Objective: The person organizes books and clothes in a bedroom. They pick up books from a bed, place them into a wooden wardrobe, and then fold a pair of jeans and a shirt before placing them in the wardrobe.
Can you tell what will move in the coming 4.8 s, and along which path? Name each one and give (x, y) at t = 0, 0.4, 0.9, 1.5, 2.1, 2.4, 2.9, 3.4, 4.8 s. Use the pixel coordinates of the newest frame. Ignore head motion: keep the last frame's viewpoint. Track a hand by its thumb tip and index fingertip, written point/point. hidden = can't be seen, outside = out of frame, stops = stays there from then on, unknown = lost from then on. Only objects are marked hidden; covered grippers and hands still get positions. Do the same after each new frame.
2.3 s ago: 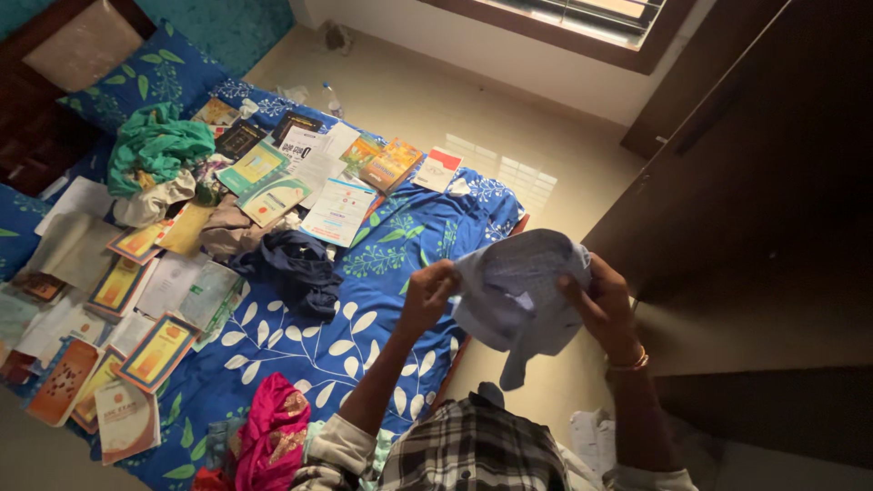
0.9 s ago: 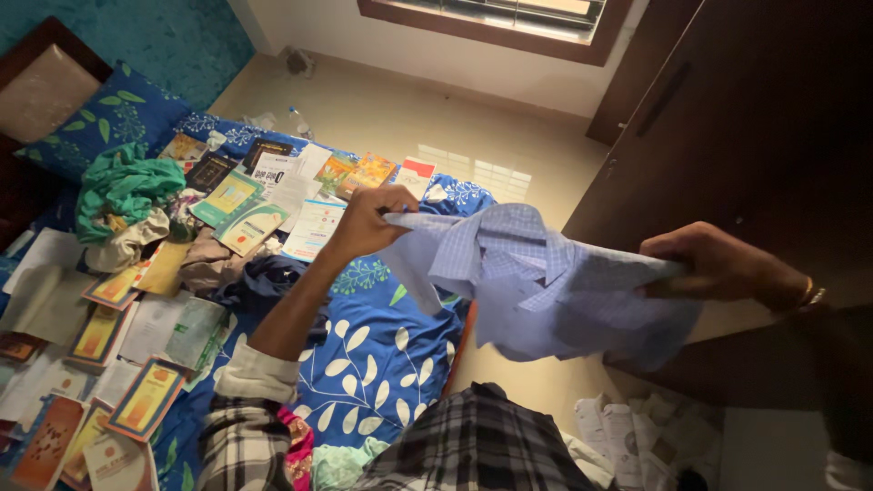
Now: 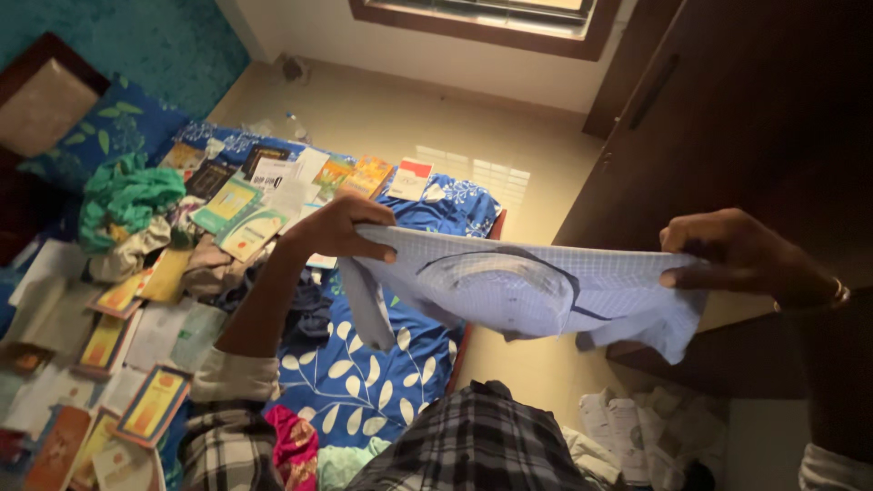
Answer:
light blue checked shirt: (518, 289) (519, 326) (499, 311) (485, 292) (491, 288) (507, 286) (531, 261) (551, 268) (590, 245)
left hand: (389, 260)/(387, 238) (371, 298)/(371, 277) (456, 228)/(470, 242) (489, 265)/(492, 266) (468, 245)/(471, 231) (469, 257)/(473, 224) (469, 257)/(474, 240) (487, 241)/(486, 236) (578, 221)/(587, 177)
right hand: (665, 284)/(680, 272) (650, 324)/(648, 312) (535, 243)/(546, 234) (496, 277)/(483, 260) (502, 261)/(502, 236) (518, 246)/(504, 217) (570, 217)/(552, 182) (618, 212)/(599, 180) (625, 206)/(635, 185)

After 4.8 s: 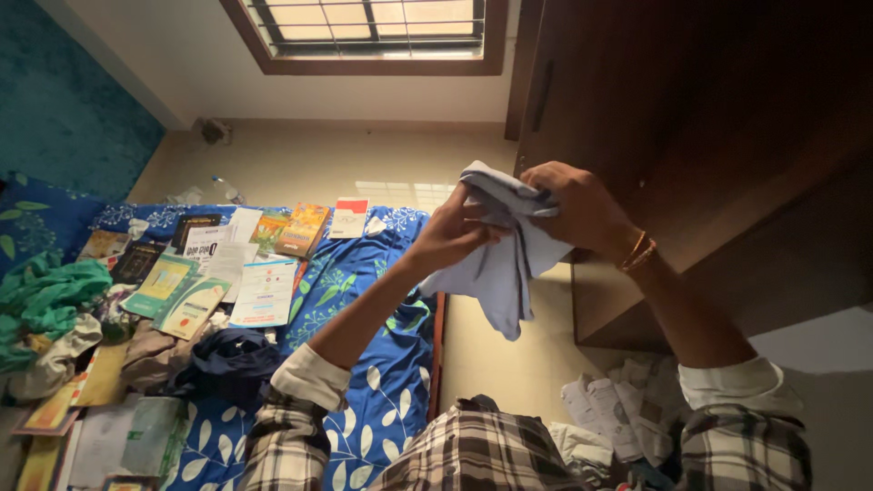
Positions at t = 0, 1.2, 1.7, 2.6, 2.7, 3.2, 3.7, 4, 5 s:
light blue checked shirt: (505, 248) (491, 251) (484, 259) (476, 255) (458, 266) (451, 261) (452, 292) (456, 252) (472, 282)
left hand: (491, 228)/(490, 186) (472, 249)/(476, 243) (473, 268)/(470, 241) (417, 241)/(467, 289) (408, 242)/(469, 262) (444, 292)/(446, 269) (432, 309)/(438, 304) (431, 284)/(422, 256) (430, 288)/(422, 249)
right hand: (524, 206)/(527, 186) (494, 315)/(455, 300) (498, 271)/(495, 189) (507, 254)/(485, 225) (490, 264)/(469, 249) (480, 330)/(463, 288) (482, 308)/(451, 249) (497, 281)/(477, 233) (516, 306)/(538, 234)

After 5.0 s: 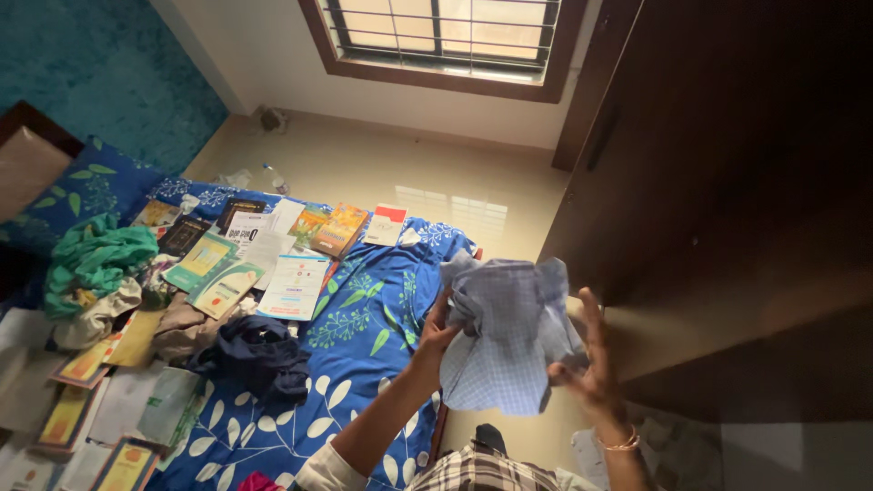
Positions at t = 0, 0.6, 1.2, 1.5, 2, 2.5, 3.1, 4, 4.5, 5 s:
light blue checked shirt: (505, 330) (500, 338) (512, 318) (524, 286) (518, 230) (499, 147) (533, 76) (609, 15) outside outside
left hand: (460, 327)/(457, 284) (453, 307)/(474, 284) (465, 312)/(451, 270) (473, 275)/(463, 250) (471, 231)/(471, 223) (472, 160)/(472, 159) (510, 77)/(502, 67) outside outside (855, 33)/outside
right hand: (550, 368)/(583, 293) (532, 357)/(542, 322) (548, 334)/(550, 315) (559, 302)/(559, 283) (550, 245)/(551, 230) (522, 152)/(522, 141) (554, 91)/(562, 81) (605, 55)/(611, 54) outside/(773, 9) outside

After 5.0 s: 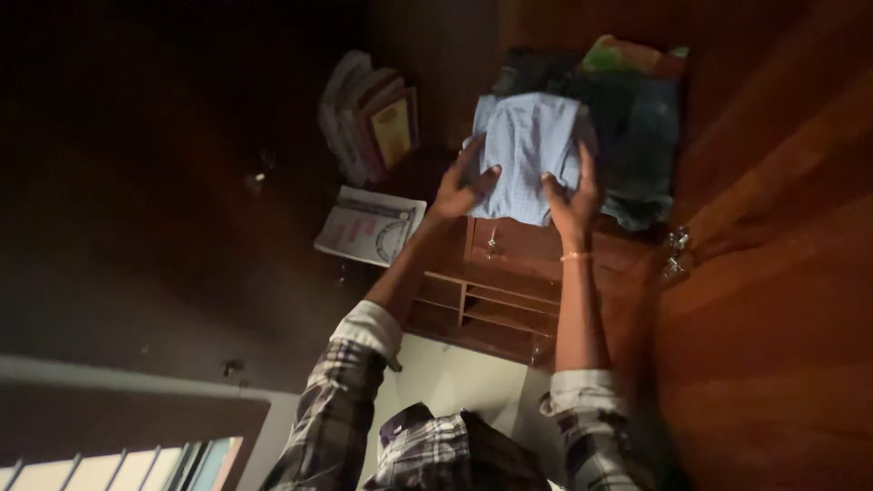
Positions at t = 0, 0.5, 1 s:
left hand: (492, 174)/(485, 150) (503, 187)/(489, 150) (525, 177)/(526, 141)
right hand: (542, 174)/(579, 138) (510, 207)/(507, 171) (528, 183)/(530, 155)

